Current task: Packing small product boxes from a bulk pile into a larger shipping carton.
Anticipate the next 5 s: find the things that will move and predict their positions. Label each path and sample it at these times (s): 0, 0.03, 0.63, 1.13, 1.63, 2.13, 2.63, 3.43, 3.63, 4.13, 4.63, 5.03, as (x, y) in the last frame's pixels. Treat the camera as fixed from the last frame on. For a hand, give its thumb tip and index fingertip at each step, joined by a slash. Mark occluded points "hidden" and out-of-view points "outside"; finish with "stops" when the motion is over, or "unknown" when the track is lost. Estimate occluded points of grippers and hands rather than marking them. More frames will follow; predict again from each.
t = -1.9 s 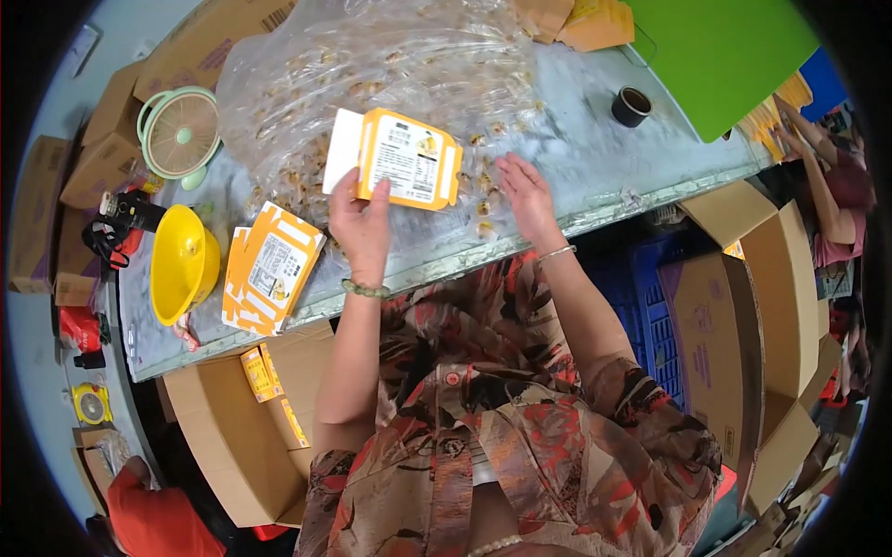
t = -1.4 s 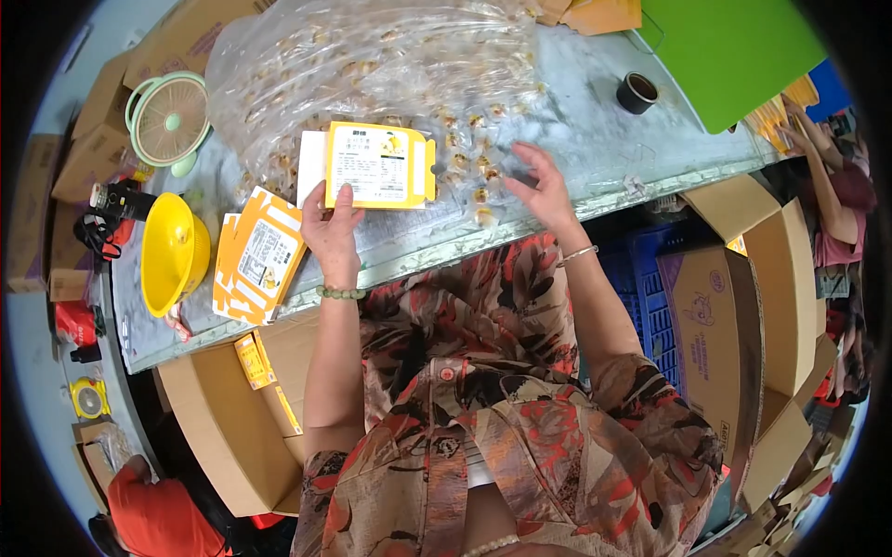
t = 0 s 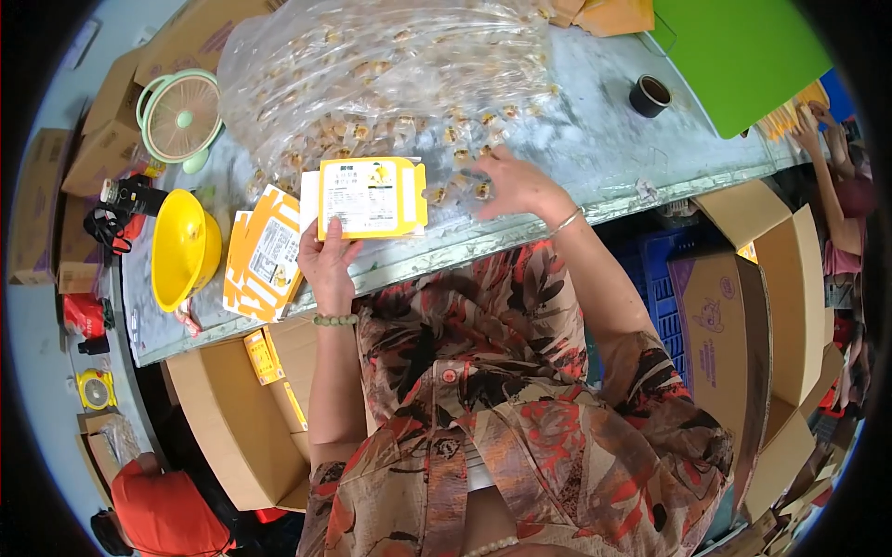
small yellow product box: (365, 196) (364, 196) (365, 198) (390, 192) (365, 208) (344, 216) (332, 216) (390, 190) (396, 190) (372, 182) (408, 273) (418, 306)
left hand: (334, 220)/(331, 214) (333, 221)/(330, 214) (332, 223)/(328, 217) (356, 212)/(351, 206) (340, 249)/(352, 234) (312, 260)/(320, 243) (304, 255)/(305, 244) (359, 217)/(355, 211) (370, 218)/(364, 211) (387, 245)/(385, 217) (407, 307)/(334, 250) (394, 323)/(343, 277)
right hand: (486, 214)/(479, 168) (489, 215)/(479, 170) (481, 216)/(464, 161) (472, 226)/(461, 169) (425, 201)/(415, 169) (474, 172)/(473, 144) (484, 160)/(474, 140) (456, 191)/(445, 169) (449, 173)/(440, 171) (412, 169)/(415, 159) (455, 272)/(411, 209) (468, 278)/(454, 241)

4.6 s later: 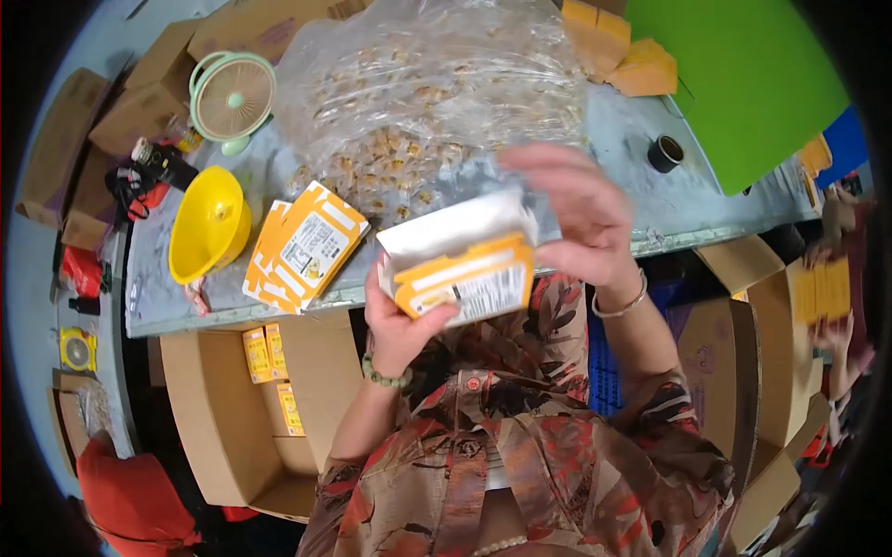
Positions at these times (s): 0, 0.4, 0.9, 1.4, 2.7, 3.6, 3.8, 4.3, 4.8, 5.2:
small yellow product box: (460, 276) (462, 308) (466, 344) (459, 315) (278, 416) (276, 409) (277, 397) (290, 399) (289, 409) (286, 409)
left hand: (453, 307)/(394, 245) (436, 321)/(395, 272) (435, 337)/(438, 317) (372, 317)/(397, 293) (288, 428)/(289, 428) (289, 411)/(286, 417) (285, 413)/(287, 419) (302, 421)/(307, 422) (302, 432)/(304, 434) (316, 421)/(317, 428)
right hand: (525, 265)/(502, 207) (509, 288)/(500, 255) (497, 335)/(488, 308) (488, 334)/(493, 266) (381, 350)/(369, 339) (374, 271)/(375, 270) (383, 235)/(384, 232) (425, 242)/(428, 238) (409, 249)/(414, 244) (415, 250)/(419, 246)

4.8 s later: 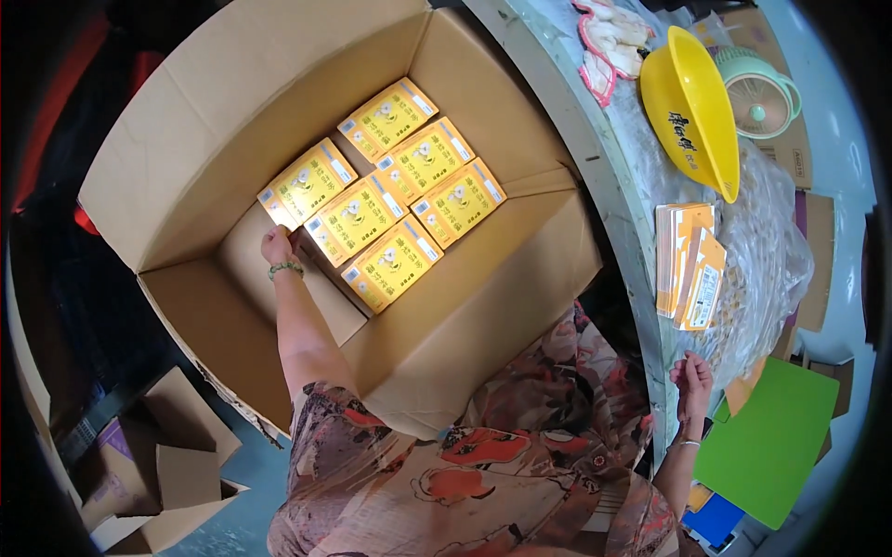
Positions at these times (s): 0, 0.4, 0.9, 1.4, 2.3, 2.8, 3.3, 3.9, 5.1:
small yellow product box: (702, 283) (702, 283) (702, 283) (701, 287) (661, 419) (680, 419) (651, 424) (630, 411) (673, 339)
left hand: (283, 223)/(282, 226) (319, 237)/(312, 245) (288, 223)/(285, 229) (590, 232)/(594, 197) (669, 397)/(680, 372) (678, 416)/(674, 399) (667, 387)/(656, 382) (647, 409)/(648, 393) (684, 349)/(674, 337)
right hand: (692, 360)/(687, 353) (691, 365)/(686, 358) (696, 372)/(691, 364) (716, 299)/(712, 295) (674, 407)/(682, 395) (693, 411)/(698, 401) (678, 418)/(686, 395) (696, 377)/(699, 367) (681, 379)/(692, 361)

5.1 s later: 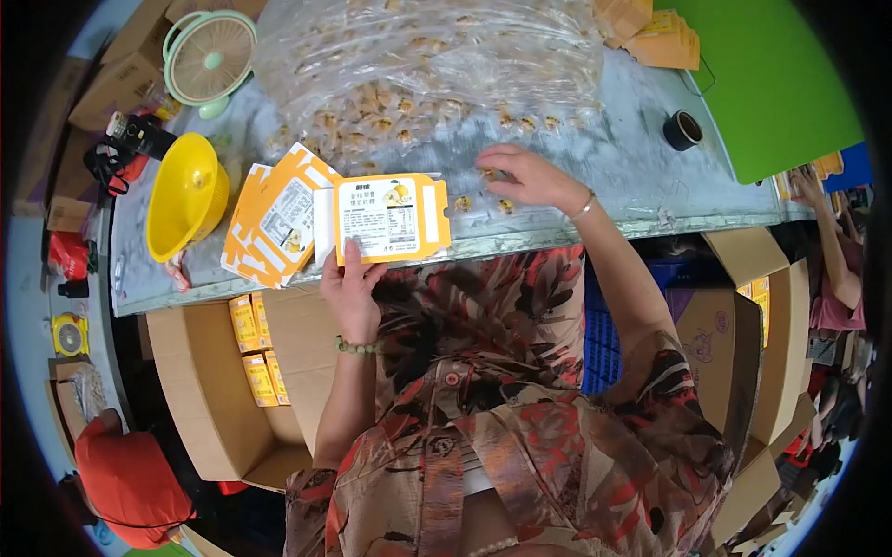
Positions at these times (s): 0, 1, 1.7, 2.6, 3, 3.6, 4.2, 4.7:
small yellow product box: (386, 219) (402, 194) (383, 215) (440, 181) (450, 172) (436, 301) (428, 328) (429, 354)
left hand: (350, 244)/(357, 237) (369, 240)/(379, 224) (337, 266)/(356, 247) (389, 202)/(394, 200) (405, 203)/(411, 196) (440, 315)/(396, 242) (393, 306)/(387, 282) (416, 350)/(415, 323)
right hand: (497, 189)/(484, 159) (443, 187)/(454, 153) (486, 139)/(496, 111) (517, 208)/(515, 153) (491, 172)/(484, 163) (466, 310)/(455, 278) (482, 289)/(473, 248) (476, 347)/(461, 312)

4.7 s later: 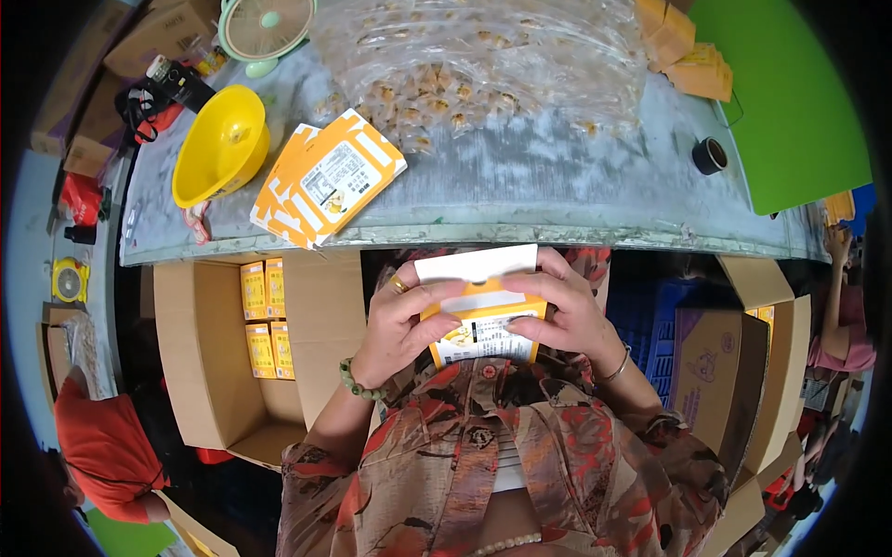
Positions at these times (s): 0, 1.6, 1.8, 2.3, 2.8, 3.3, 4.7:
small yellow product box: (481, 315) (291, 411) (326, 405) (324, 398) (311, 407) (311, 407) hidden
small yellow product box: (341, 175) (341, 175) (341, 175) (341, 175) (341, 175) (359, 168) (460, 248)
left hand: (459, 316)/(461, 288) (302, 425)/(299, 424) (340, 421)/(341, 423) (337, 394)/(321, 387) (296, 370)/(288, 368) unknown
right hand: (516, 321)/(507, 283) (381, 276)/(361, 265) (380, 276)/(362, 265) (393, 290)/(374, 278) (393, 233)/(394, 234) (365, 146)/(372, 122) (528, 218)/(543, 177)

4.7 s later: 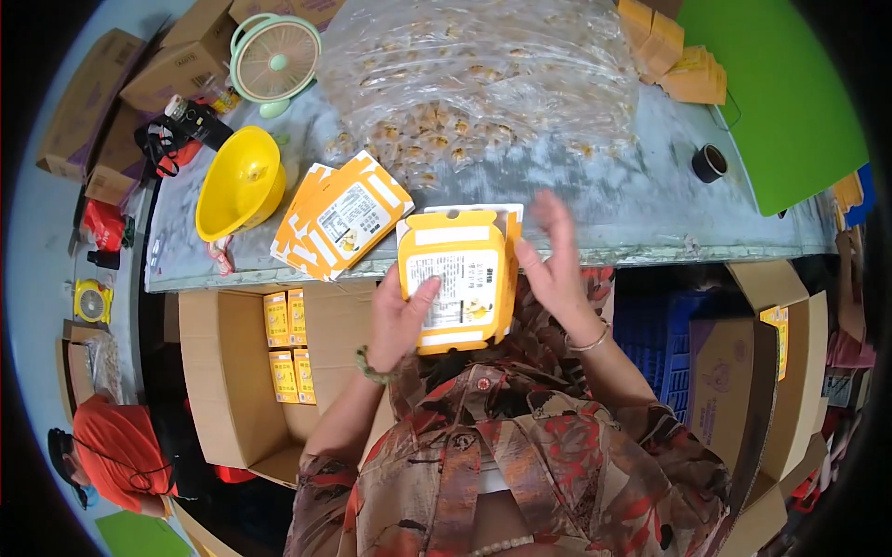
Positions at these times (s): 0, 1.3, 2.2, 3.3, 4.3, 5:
small yellow product box: (457, 280) (416, 287) (428, 228) (365, 276) (388, 264) (417, 229)
left hand: (441, 286)/(435, 261) (367, 298)/(375, 289) (378, 244)/(386, 238) (333, 308)/(349, 279) (342, 300)/(358, 278) (374, 258)/(377, 246)
right hand: (520, 248)/(533, 208) (419, 196)/(417, 171) (586, 221)/(594, 179) (546, 173)/(540, 163) (499, 187)/(498, 171) (513, 232)/(499, 187)

